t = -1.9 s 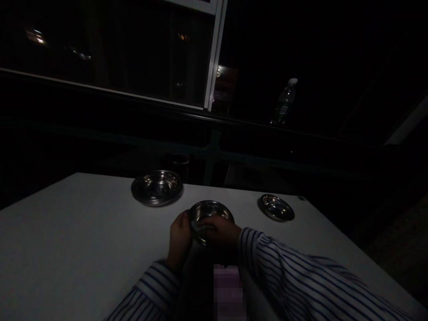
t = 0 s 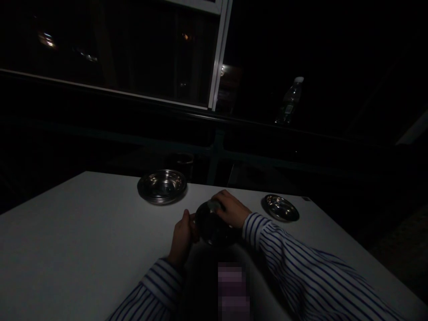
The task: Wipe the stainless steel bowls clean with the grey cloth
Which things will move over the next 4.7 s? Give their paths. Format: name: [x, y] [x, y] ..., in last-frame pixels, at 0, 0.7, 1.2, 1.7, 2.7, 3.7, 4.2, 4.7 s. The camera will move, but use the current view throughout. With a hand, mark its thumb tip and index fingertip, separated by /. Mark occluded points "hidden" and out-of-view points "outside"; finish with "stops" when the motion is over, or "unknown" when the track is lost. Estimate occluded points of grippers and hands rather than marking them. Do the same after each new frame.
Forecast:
grey cloth: [215, 206] [200, 219] [201, 215] [200, 217] [231, 225] [197, 209] [225, 227] [264, 230]
left hand: [189, 209]/[202, 217] [187, 209]/[198, 226] [189, 210]/[198, 227] [193, 217]/[201, 223] [199, 218]/[203, 217] [190, 212]/[196, 226] [192, 210]/[197, 225] [198, 212]/[201, 228]
right hand: [217, 209]/[211, 202] [205, 225]/[195, 225] [205, 228]/[196, 228] [207, 228]/[196, 229] [237, 246]/[228, 243] [204, 220]/[193, 218] [239, 236]/[226, 234] [274, 220]/[268, 211]

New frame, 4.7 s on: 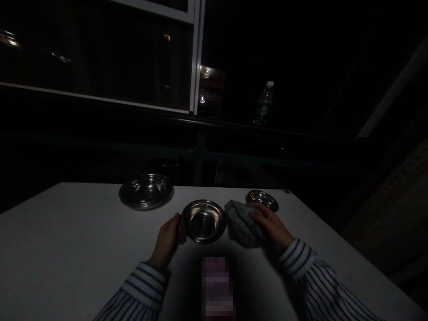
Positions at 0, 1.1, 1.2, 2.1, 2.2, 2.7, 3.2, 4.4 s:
small stainless steel bowl: [204, 221] [212, 225] [212, 224] [218, 210] [219, 207] [239, 192] [240, 198] [248, 185]
grey cloth: [243, 224] [261, 257] [261, 256] hidden hidden hidden hidden hidden
left hand: [180, 213]/[185, 229] [190, 219]/[195, 228] [189, 218]/[194, 227] [192, 216]/[198, 221] [194, 211]/[198, 217] [212, 188]/[216, 195] [215, 191]/[215, 201] [222, 184]/[223, 189]
right hand: [250, 213]/[247, 206] [275, 235]/[269, 239] [268, 231]/[262, 235] [222, 207]/[225, 214] [223, 206]/[226, 213] [241, 211]/[244, 220] unknown

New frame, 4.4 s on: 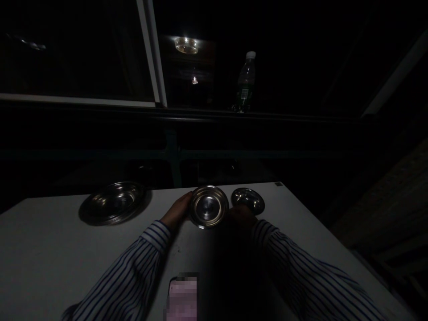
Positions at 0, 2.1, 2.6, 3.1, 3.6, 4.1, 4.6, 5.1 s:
small stainless steel bowl: [247, 200] [253, 203] [248, 189] [218, 192] [210, 203] stops
right hand: [225, 212]/[227, 218] [268, 202]/[267, 205] [269, 194]/[266, 191] unknown

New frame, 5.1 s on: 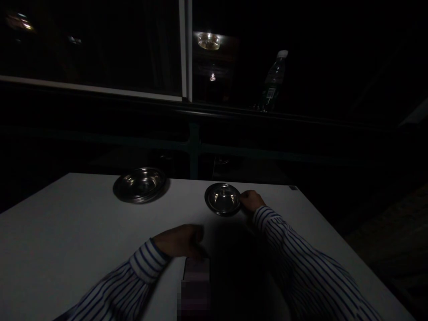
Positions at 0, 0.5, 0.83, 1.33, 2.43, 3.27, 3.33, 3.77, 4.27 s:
small stainless steel bowl: [223, 199] [223, 199] [223, 199] [223, 199] [230, 197] [263, 200] stops
left hand: [203, 261]/[200, 246] [200, 258]/[194, 253] [206, 215]/[201, 218] [209, 196]/[206, 198] [215, 196]/[215, 195] [251, 200]/[251, 203] [252, 200]/[252, 202] [251, 199]/[251, 198] [250, 199]/[248, 200]
right hand: [237, 197]/[240, 199] [237, 197]/[240, 200] [237, 197]/[240, 200] [239, 198]/[242, 198] [247, 195]/[244, 196] [279, 198]/[277, 200] [279, 199]/[277, 199] [278, 197]/[277, 197] [288, 202]/[284, 199]

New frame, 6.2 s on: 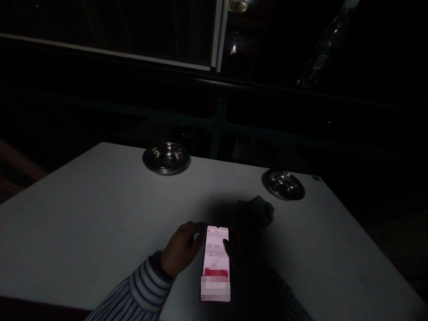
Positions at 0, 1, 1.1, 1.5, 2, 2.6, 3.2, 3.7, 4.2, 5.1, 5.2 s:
small stainless steel bowl: [166, 157] [166, 157] [166, 157] [166, 157] [166, 157] [163, 158] [163, 157] [161, 155] [158, 151] [152, 136] [151, 133]
left hand: [205, 235]/[210, 228] [160, 192]/[162, 193] [151, 181]/[153, 183] [142, 159]/[145, 160] [142, 158]/[145, 160] [141, 158]/[147, 162] [143, 155]/[149, 160] [144, 154]/[150, 156] [147, 153]/[149, 152] [142, 145]/[143, 141] [142, 145]/[143, 141]

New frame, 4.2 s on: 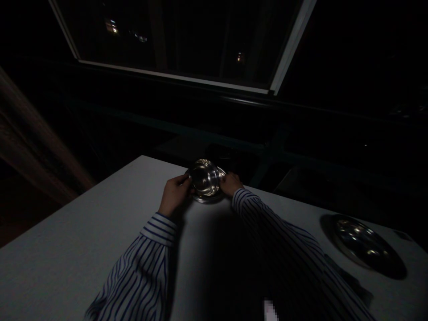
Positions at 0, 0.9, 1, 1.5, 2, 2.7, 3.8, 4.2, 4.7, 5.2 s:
small stainless steel bowl: [205, 177] [210, 165] [212, 163] [250, 187] [299, 231] [336, 261] outside stops
grey cloth: [352, 284] hidden hidden hidden hidden hidden [360, 284] [376, 274] [326, 234] [330, 238]
left hand: [193, 178]/[193, 175] [195, 173]/[191, 165] [195, 173]/[192, 165] [216, 184]/[213, 173] [247, 211]/[242, 200] [268, 234]/[258, 216] [297, 232]/[281, 216] [370, 262]/[337, 221] [328, 220]/[315, 217] [327, 226]/[311, 213]
right hand: [219, 182]/[220, 183] [236, 166]/[230, 164] [240, 165]/[234, 163] [275, 184]/[266, 181] [306, 224]/[292, 217] [319, 248]/[303, 241] [381, 281]/[364, 253] [403, 268]/[378, 236] [344, 230]/[326, 209] [365, 231]/[336, 222]

